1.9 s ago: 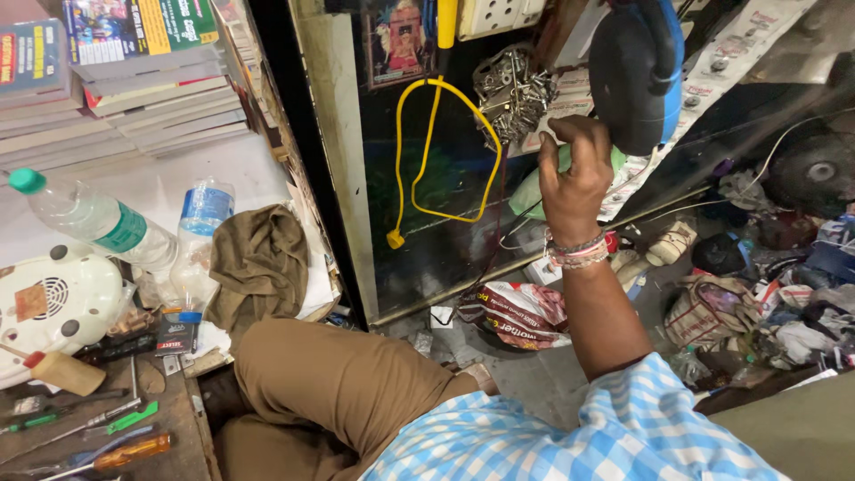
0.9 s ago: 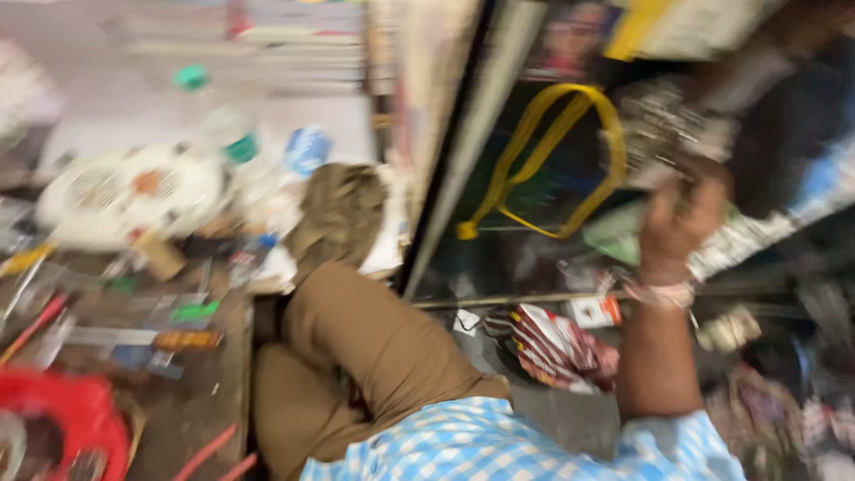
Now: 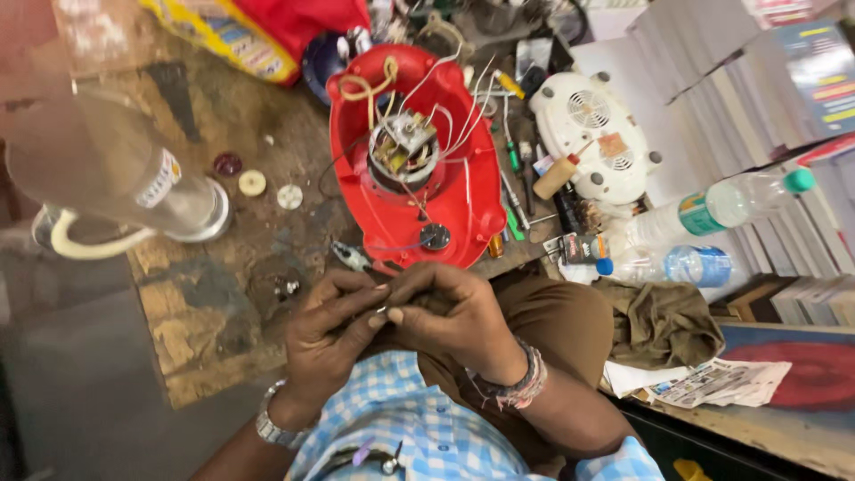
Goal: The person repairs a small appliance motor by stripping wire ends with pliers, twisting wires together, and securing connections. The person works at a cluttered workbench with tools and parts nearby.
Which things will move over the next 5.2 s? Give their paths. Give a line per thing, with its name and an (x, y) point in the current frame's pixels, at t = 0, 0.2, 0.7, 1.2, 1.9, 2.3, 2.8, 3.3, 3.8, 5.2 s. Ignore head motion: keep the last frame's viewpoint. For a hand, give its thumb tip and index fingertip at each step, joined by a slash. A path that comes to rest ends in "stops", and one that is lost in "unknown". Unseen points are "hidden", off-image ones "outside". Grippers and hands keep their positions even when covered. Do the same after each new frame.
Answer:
small metal wire connector: (382, 310) (398, 318) hidden hidden hidden hidden hidden hidden hidden hidden
white motor lead wire: (466, 138) (466, 138) (466, 138) (502, 148) (503, 161) (485, 162) (473, 164) (467, 180) (469, 191) (480, 187)
left hand: (382, 314)/(385, 289) (391, 327)/(390, 311) (338, 249)/(339, 240) (447, 157)/(452, 157) (472, 171)/(472, 165) (437, 163)/(440, 157) (429, 174)/(427, 173) (446, 188)/(446, 176) (453, 197)/(454, 184) (460, 189)/(459, 179)
right hand: (398, 312)/(400, 298) (420, 316)/(422, 300) (474, 190)/(463, 171) (557, 113)/(550, 108) (510, 166)/(512, 154) (521, 149)/(525, 140) (507, 150)/(513, 144) (473, 202)/(468, 191) (474, 193)/(468, 180) (480, 180)/(487, 166)

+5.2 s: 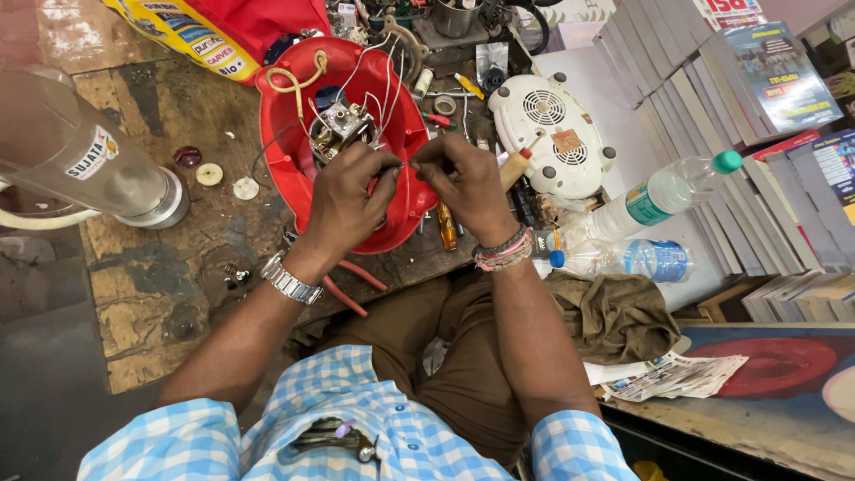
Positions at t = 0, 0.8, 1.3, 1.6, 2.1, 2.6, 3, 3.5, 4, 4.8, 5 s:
right hand: (418, 167)/(422, 151) (420, 180)/(420, 164) (410, 173)/(409, 155) (412, 173)/(412, 157) (415, 173)/(411, 154) (412, 185)/(413, 169) (416, 163)/(422, 149) (421, 182)/(421, 167) (408, 183)/(412, 160) (413, 182)/(418, 172) (418, 191)/(420, 174)

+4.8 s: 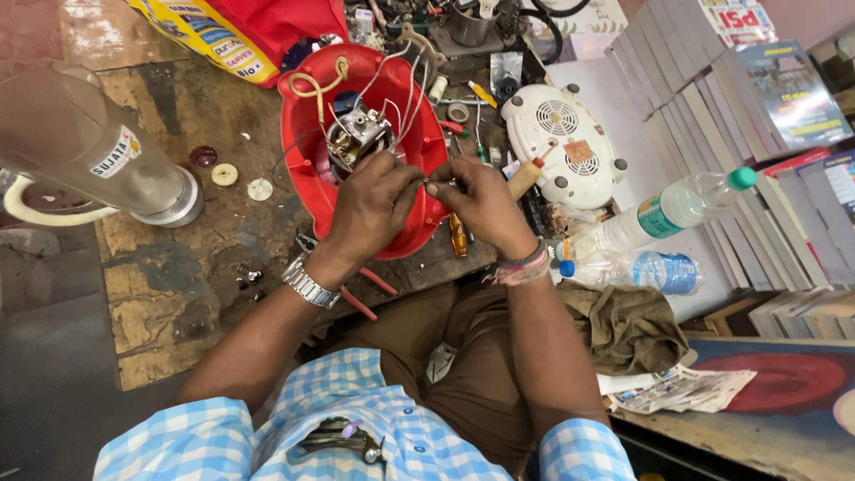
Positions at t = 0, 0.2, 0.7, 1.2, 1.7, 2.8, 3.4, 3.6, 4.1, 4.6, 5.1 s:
right hand: (429, 189)/(433, 180) (433, 199)/(435, 182) (430, 178)/(434, 173) (445, 180)/(434, 162) (434, 192)/(432, 175) (430, 178)/(427, 162) (432, 184)/(431, 164) (436, 182)/(434, 169) (438, 181)/(438, 168) (431, 185)/(429, 179) (432, 183)/(429, 177)

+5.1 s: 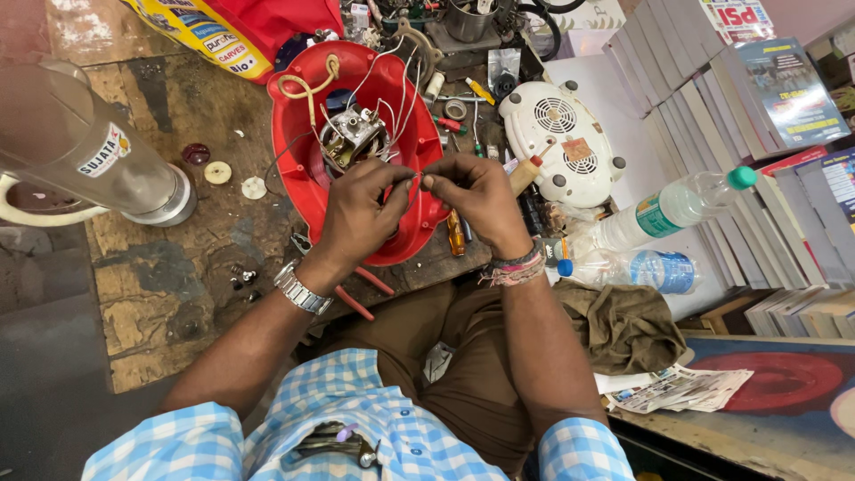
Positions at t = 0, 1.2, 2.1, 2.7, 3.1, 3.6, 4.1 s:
white motor lead wire: (418, 176) (420, 180) (422, 185) (398, 175) (400, 175) stops
left hand: (408, 185)/(409, 174) (415, 196)/(413, 178) (411, 194)/(416, 181) (300, 122)/(363, 125) (339, 135)/(401, 130) (420, 176)/(434, 156) (392, 161)/(390, 156)
right hand: (428, 181)/(426, 175) (425, 183)/(428, 171) (433, 192)/(436, 180) (430, 165)/(438, 137) (408, 189)/(399, 166) (440, 175)/(435, 167) (446, 181)/(447, 169)

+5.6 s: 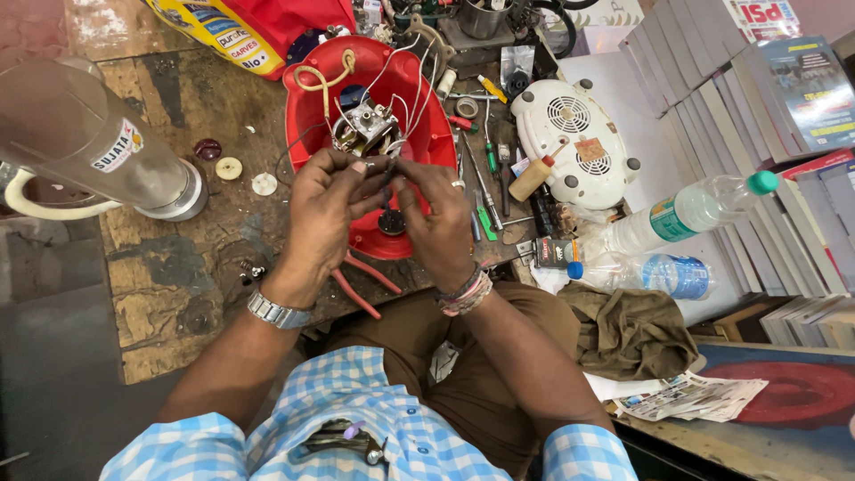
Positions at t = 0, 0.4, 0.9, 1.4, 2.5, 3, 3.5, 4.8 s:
red-handled pliers: (349, 273) (349, 273) (349, 273) (349, 273) (349, 273) (321, 283) (395, 342) (362, 285)
thin blue wire: (391, 187) (395, 188) (392, 193) (392, 196) (405, 182) stops
white motor lead wire: (395, 150) (399, 150) (396, 157) (397, 158) (391, 175) (386, 171) (391, 175) (395, 162)
left hand: (356, 166)/(359, 164) (368, 165)/(373, 162) (372, 169)/(378, 165) (383, 177)/(388, 172) (367, 174)/(367, 173) (369, 167)/(367, 169) (369, 171)/(370, 169) (372, 179)/(371, 184)
right hand: (397, 183)/(401, 162) (402, 179)/(402, 163) (402, 183)/(400, 168) (403, 184)/(402, 174) (471, 233)/(475, 229) (336, 285)/(349, 263) (425, 386)/(417, 358) (401, 303)/(397, 281)

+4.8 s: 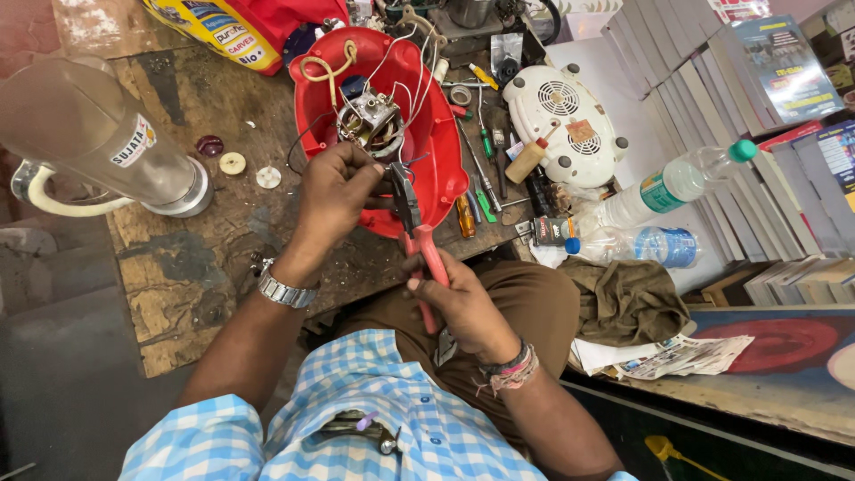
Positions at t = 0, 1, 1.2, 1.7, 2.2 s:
red-handled pliers: (417, 235) (410, 238) (409, 239) (407, 237) (386, 293)
left hand: (378, 165)/(378, 171) (379, 168)/(380, 174) (379, 171)/(380, 175) (375, 162)/(377, 166) (354, 158)/(356, 157)
right hand: (413, 283)/(407, 263) (402, 294)/(393, 257) (398, 283)/(396, 271) (390, 276)/(386, 276) (388, 327)/(389, 293)

